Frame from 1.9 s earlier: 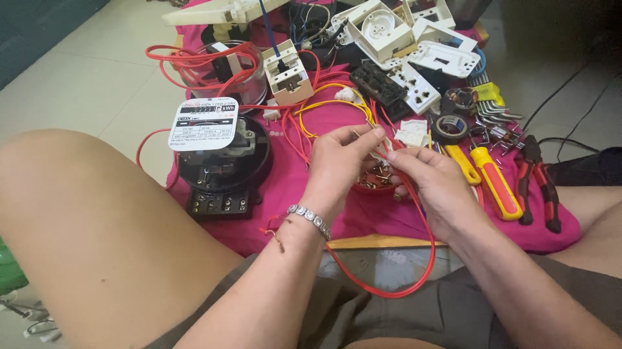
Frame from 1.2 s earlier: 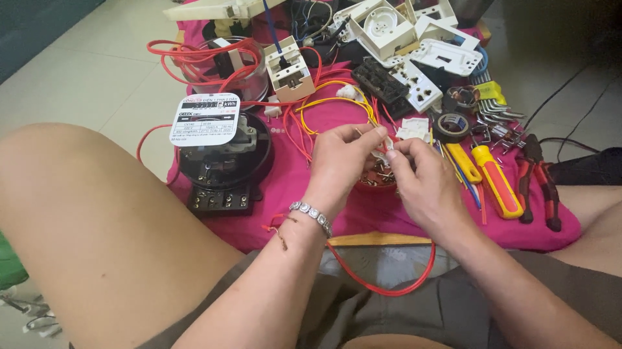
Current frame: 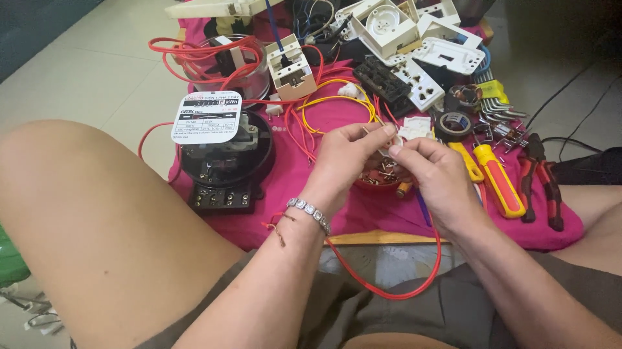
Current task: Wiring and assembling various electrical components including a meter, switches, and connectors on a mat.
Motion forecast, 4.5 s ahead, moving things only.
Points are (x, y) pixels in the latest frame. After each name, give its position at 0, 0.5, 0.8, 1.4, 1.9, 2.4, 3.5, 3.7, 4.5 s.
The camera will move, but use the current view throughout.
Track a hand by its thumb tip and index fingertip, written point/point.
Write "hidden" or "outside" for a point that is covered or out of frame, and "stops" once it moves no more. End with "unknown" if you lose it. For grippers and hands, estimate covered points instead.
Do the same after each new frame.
white two-pin plug with red cord: (392, 144) (395, 139) (364, 137) (335, 149) (341, 150) (347, 151) (337, 153) (337, 152) (342, 157)
left hand: (393, 129)/(386, 132) (397, 135)/(386, 131) (366, 129)/(357, 127) (338, 146)/(330, 143) (340, 149)/(338, 147) (347, 149)/(344, 146) (338, 151)/(333, 148) (338, 151)/(334, 148) (342, 159)/(340, 155)
right hand: (394, 150)/(392, 159) (396, 149)/(394, 156) (389, 144)/(386, 147) (386, 167)/(377, 161) (382, 177)/(377, 173) (392, 155)/(381, 143) (386, 153)/(363, 147) (391, 148)/(370, 148) (414, 155)/(382, 165)

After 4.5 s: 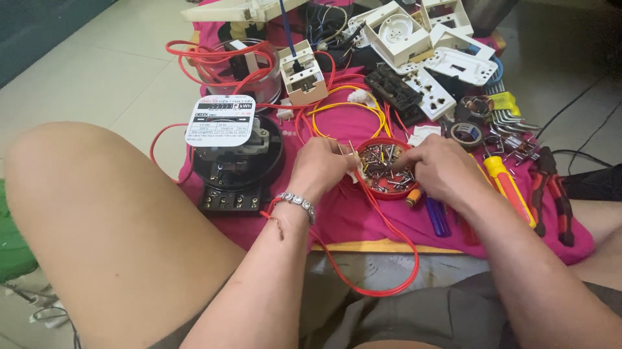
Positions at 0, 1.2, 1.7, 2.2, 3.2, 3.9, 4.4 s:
white two-pin plug with red cord: (354, 163) (365, 159) (369, 155) (374, 154) (382, 150) (385, 146) (381, 144)
small metal screw: hidden (423, 148) (388, 159) (377, 164) hidden hidden hidden
left hand: (354, 165)/(351, 161) (366, 157)/(358, 151) (369, 152)/(359, 149) (378, 154)/(369, 149) (388, 151)/(381, 145) (386, 142)/(380, 136) (384, 139)/(376, 135)
right hand: (427, 163)/(393, 172) (431, 139)/(433, 131) (396, 162)/(396, 147) (386, 172)/(383, 158) (384, 161)/(386, 148) (381, 153)/(380, 165) (381, 155)/(375, 164)

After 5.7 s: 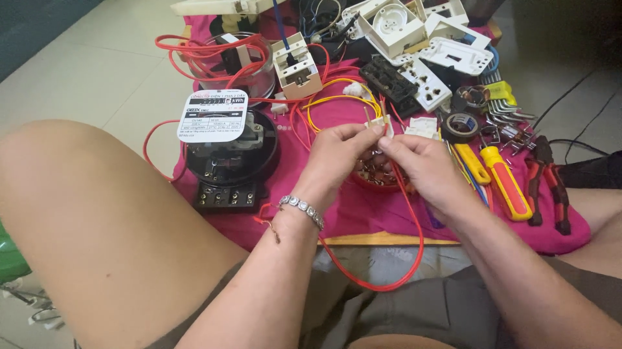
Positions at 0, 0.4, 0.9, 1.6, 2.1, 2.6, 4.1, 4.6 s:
white two-pin plug with red cord: (379, 130) (336, 130) (326, 133) (357, 135) (359, 133) (361, 131) (393, 123) (395, 118)
white plastic plug cover: (423, 125) (423, 125) (423, 125) (423, 125) (424, 115) (449, 99) (383, 124) (384, 120)
left hand: (384, 130)/(379, 135) (332, 124)/(343, 125) (340, 138)/(343, 132) (364, 151)/(358, 134) (365, 148)/(359, 133) (367, 147)/(362, 132) (399, 138)/(391, 123) (399, 140)/(388, 118)
right hand: (381, 137)/(378, 151) (445, 143)/(447, 137) (458, 146)/(446, 141) (439, 146)/(436, 132) (440, 124)/(438, 116) (460, 110)/(456, 102) (387, 129)/(398, 117) (386, 124)/(402, 114)

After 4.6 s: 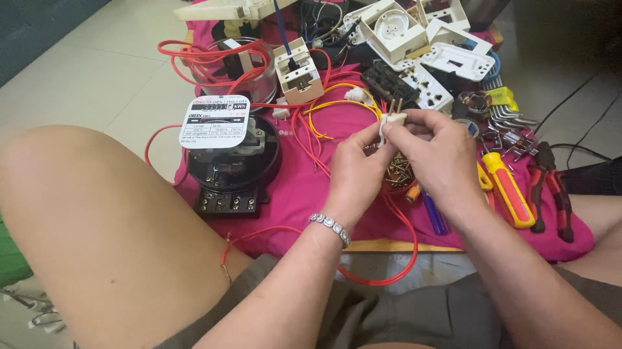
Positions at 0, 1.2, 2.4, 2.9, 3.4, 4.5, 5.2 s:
white two-pin plug with red cord: (396, 123) (401, 125) (409, 127) (404, 126) (412, 128) (417, 125) (402, 131)
white plastic plug cover: (385, 126) (396, 127) (405, 126) (400, 126) (409, 128) (414, 124) (401, 129)
left hand: (400, 145)/(389, 123) (400, 147)/(384, 112) (403, 142)/(394, 134) (401, 151)/(389, 133) (394, 147)/(396, 129) (401, 131)/(396, 127) (398, 156)/(395, 110)
right hand: (387, 129)/(403, 119) (401, 121)/(403, 115) (406, 121)/(406, 117) (404, 119)/(403, 119) (420, 116)/(415, 124) (419, 118)/(416, 118) (419, 126)/(413, 123)

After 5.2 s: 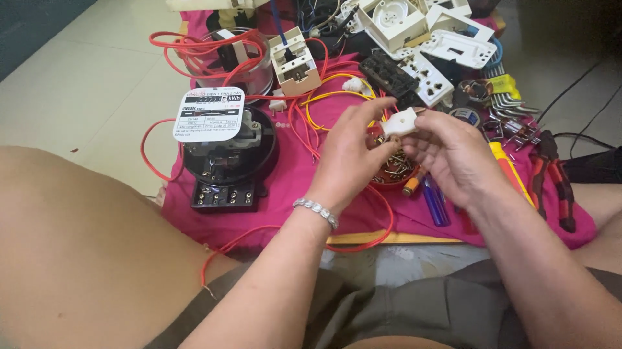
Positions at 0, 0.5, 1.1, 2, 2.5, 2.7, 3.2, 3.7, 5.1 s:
white two-pin plug with red cord: (400, 124) (354, 120) (353, 129) stops
white plastic plug cover: (399, 122) (354, 118) (353, 127) stops
small orange screwdriver: (414, 181) (414, 181) (414, 181) (414, 181) (420, 166) (422, 151) (422, 139) (422, 139) hidden
left hand: (397, 149)/(393, 102) (352, 130)/(346, 127) (343, 137)/(344, 140) (343, 139)/(346, 143) (343, 139)/(346, 142) (342, 139)/(346, 143) (343, 139)/(346, 142) (343, 141)/(344, 145) (344, 140)/(346, 140)
right hand: (418, 118)/(412, 116) (414, 132)/(414, 120) (420, 163)/(401, 170) (422, 142)/(418, 139) (402, 185)/(438, 153) (433, 176)/(436, 147) (422, 159)/(429, 161) (428, 160)/(434, 164) (419, 148)/(411, 146)

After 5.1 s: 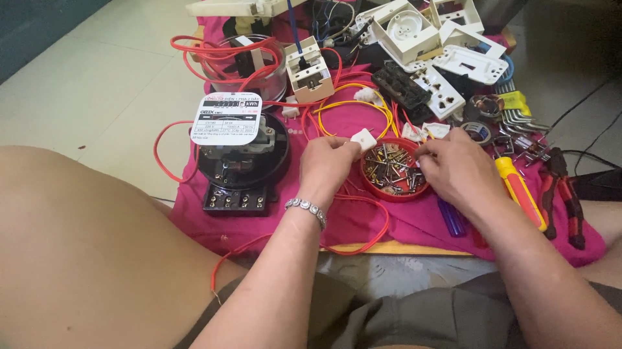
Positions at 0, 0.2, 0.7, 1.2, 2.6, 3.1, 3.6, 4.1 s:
white two-pin plug with red cord: (363, 141) (364, 140) (364, 142) (364, 142) (376, 139) (379, 141) (388, 142) (396, 141)
white plastic plug cover: (363, 140) (364, 140) (364, 141) (364, 141) (376, 138) (378, 139) (387, 141) (395, 140)
left hand: (353, 149)/(354, 149) (355, 150)/(355, 149) (355, 152)/(353, 151) (356, 152)/(353, 149) (372, 149)/(368, 148) (378, 152)/(372, 149) (386, 155)/(380, 148) (392, 155)/(391, 132)
right hand: (426, 159)/(417, 158) (420, 158)/(415, 155) (417, 157)/(412, 161) (414, 156)/(411, 160) (397, 140)/(394, 140) (387, 146)/(389, 141) (388, 142)/(402, 128) (398, 138)/(408, 127)

